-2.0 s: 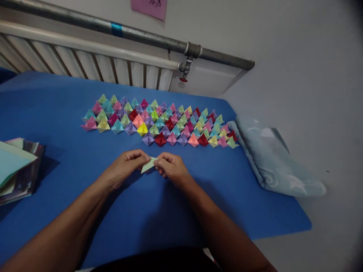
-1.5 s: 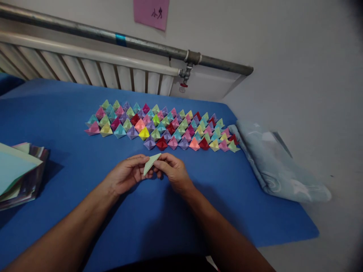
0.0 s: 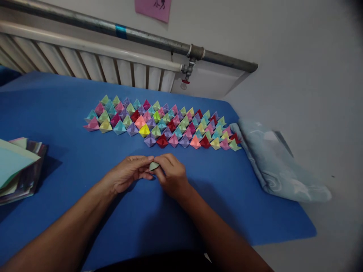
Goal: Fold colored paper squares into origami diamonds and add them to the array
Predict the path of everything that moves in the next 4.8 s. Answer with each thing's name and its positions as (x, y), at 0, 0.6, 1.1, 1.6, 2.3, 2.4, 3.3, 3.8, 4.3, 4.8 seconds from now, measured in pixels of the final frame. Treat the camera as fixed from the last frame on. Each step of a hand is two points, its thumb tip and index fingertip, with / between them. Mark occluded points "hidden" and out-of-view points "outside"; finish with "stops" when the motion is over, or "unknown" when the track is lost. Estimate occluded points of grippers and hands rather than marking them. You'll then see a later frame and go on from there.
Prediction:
right hand: (156, 164)/(150, 164) (159, 159)/(156, 161) (152, 162)/(156, 170) (152, 164)/(158, 169) (151, 167)/(157, 171) (151, 167)/(156, 173) (154, 167)/(153, 164) (156, 167)/(155, 163) (156, 167)/(153, 165) (152, 165)/(152, 165)

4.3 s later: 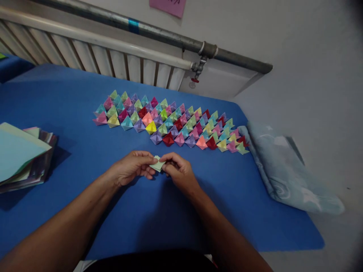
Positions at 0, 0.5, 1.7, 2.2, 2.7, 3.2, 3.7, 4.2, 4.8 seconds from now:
pale green origami paper: (158, 164) (156, 163) (162, 158) (162, 159) (164, 159) (165, 163) (164, 158) (160, 155) (167, 156)
left hand: (161, 161)/(155, 161) (162, 161)/(155, 161) (162, 158)/(159, 157) (163, 158)/(158, 152) (168, 160)/(162, 161) (168, 164)/(159, 172) (168, 160)/(160, 166) (161, 152)/(155, 154) (166, 153)/(161, 157)
right hand: (163, 165)/(160, 162) (159, 163)/(158, 162) (165, 157)/(167, 157) (165, 156)/(169, 155) (166, 155)/(171, 157) (163, 157)/(164, 163) (166, 155)/(166, 162) (170, 151)/(167, 152) (167, 156)/(166, 159)

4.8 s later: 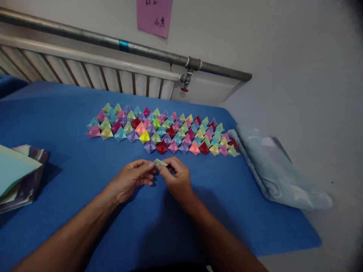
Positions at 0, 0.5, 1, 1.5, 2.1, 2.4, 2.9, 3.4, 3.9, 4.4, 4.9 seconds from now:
pale green origami paper: (160, 164) (151, 172) (149, 171) (147, 175) (148, 174) (150, 174) (152, 171) (150, 172) (153, 172) (154, 170) (156, 167)
left hand: (158, 162)/(154, 166) (153, 167)/(151, 172) (149, 166)/(147, 167) (154, 169)/(147, 171) (155, 168)/(147, 173) (155, 166)/(147, 174) (155, 170)/(149, 173) (156, 171)/(151, 174) (158, 172)/(153, 174) (160, 173)/(152, 177) (159, 170)/(146, 180)
right hand: (159, 164)/(159, 167) (155, 172)/(155, 177) (159, 173)/(151, 168) (151, 179)/(147, 177) (149, 172)/(154, 173) (150, 171)/(157, 170) (157, 165)/(156, 168) (154, 167)/(154, 177) (158, 166)/(159, 179) (155, 167)/(159, 178) (157, 165)/(161, 176)

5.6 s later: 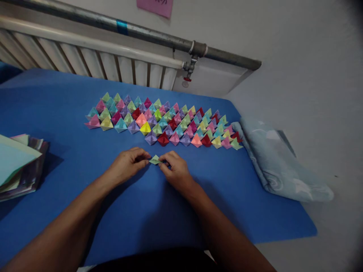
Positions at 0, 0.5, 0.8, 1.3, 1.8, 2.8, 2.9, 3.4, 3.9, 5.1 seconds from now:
pale green origami paper: (155, 160) (156, 163) (156, 164) (156, 159) (154, 158) (154, 169) (155, 170) (155, 165) (152, 158) (156, 167)
left hand: (150, 161)/(150, 159) (154, 163)/(154, 165) (155, 162)/(155, 166) (150, 153)/(148, 156) (155, 158)/(150, 153) (154, 164)/(158, 160) (154, 164)/(158, 158) (154, 161)/(157, 159) (152, 158)/(151, 153) (154, 162)/(155, 162)

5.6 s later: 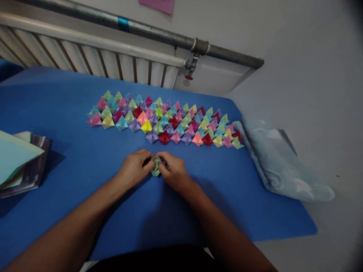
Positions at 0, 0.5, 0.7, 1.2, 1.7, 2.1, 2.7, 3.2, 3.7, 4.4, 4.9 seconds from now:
left hand: (153, 160)/(153, 165) (152, 163)/(154, 164) (152, 162)/(153, 166) (153, 163)/(155, 160) (152, 165)/(153, 163) (147, 160)/(145, 159) (154, 174)/(146, 168) (139, 164)/(142, 163) (146, 165)/(144, 168) (146, 162)/(144, 167) (147, 162)/(146, 165)
right hand: (158, 162)/(152, 159) (158, 161)/(157, 164) (157, 160)/(158, 164) (160, 163)/(158, 159) (158, 164)/(158, 161) (165, 160)/(166, 161) (164, 163)/(147, 151) (169, 163)/(156, 153) (154, 162)/(152, 162) stops

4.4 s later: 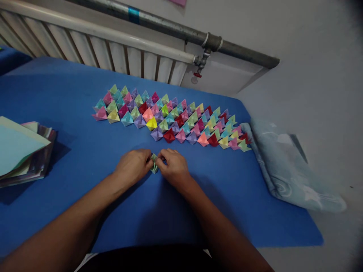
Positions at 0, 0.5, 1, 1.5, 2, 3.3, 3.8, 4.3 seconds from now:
pale green origami paper: (154, 164) (153, 165) (157, 162) (158, 162) (157, 163) (158, 161) (158, 160) (144, 145)
left hand: (150, 160)/(148, 164) (151, 159)/(149, 162) (153, 161)/(149, 163) (154, 160)/(148, 162) (145, 157)/(141, 157) (157, 166)/(156, 169) (152, 166)/(151, 171) (140, 148)/(137, 153)
right hand: (156, 158)/(158, 162) (157, 160)/(158, 160) (160, 161)/(160, 155) (158, 161)/(159, 155) (172, 161)/(172, 162) (177, 156)/(173, 157) stops

